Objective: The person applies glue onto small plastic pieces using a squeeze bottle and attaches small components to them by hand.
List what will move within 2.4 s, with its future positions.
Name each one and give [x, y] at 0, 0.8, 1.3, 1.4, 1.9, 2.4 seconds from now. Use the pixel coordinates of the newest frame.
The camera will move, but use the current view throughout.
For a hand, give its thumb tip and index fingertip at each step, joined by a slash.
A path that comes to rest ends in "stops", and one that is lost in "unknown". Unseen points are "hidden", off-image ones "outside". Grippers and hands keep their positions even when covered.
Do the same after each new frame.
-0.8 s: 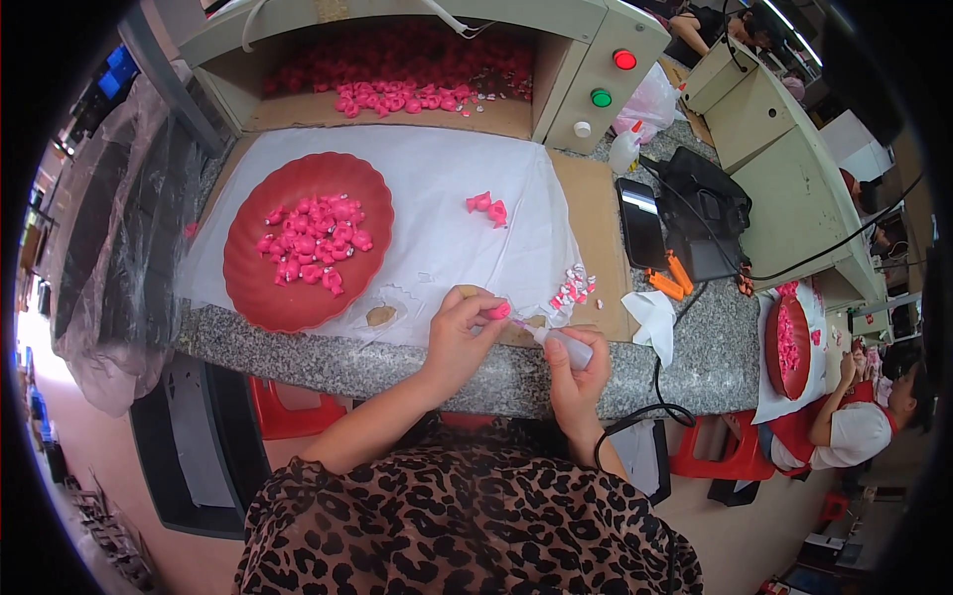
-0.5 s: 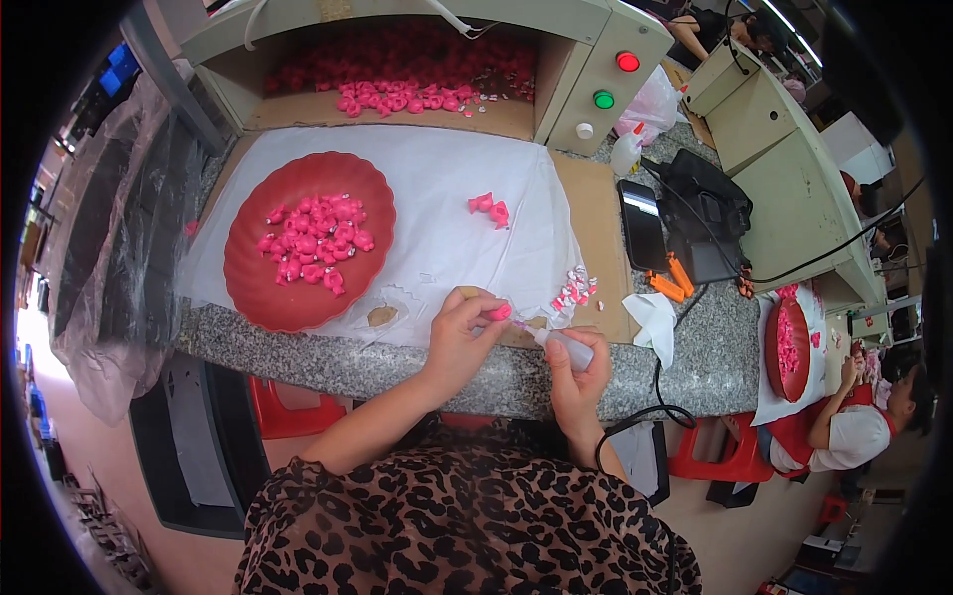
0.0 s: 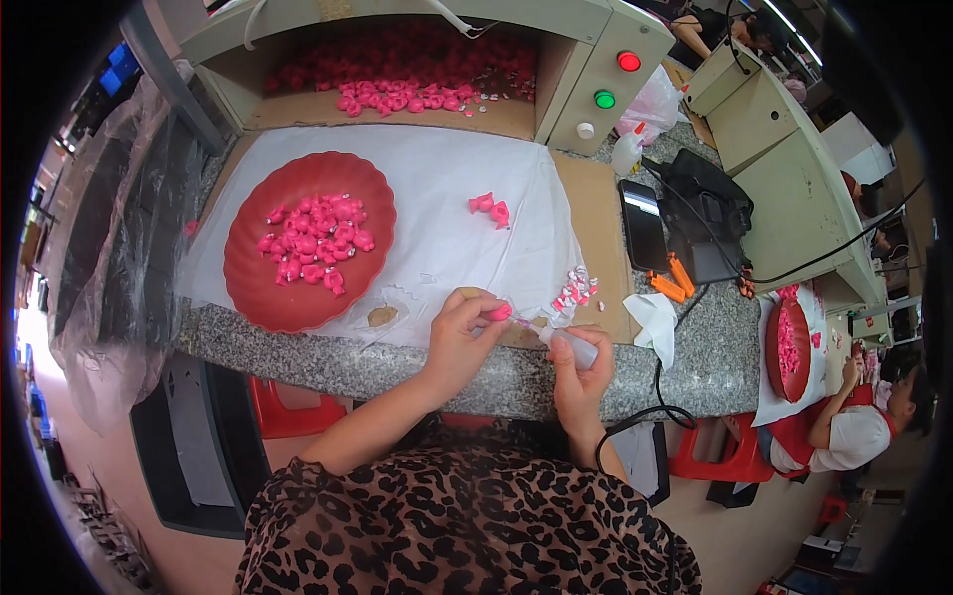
translucent glue squeeze bottle: [572, 347] [588, 335] [579, 336] stops
right hand: [559, 344]/[569, 338] [580, 330]/[585, 326] [568, 333]/[577, 329] [568, 335]/[576, 329] unknown

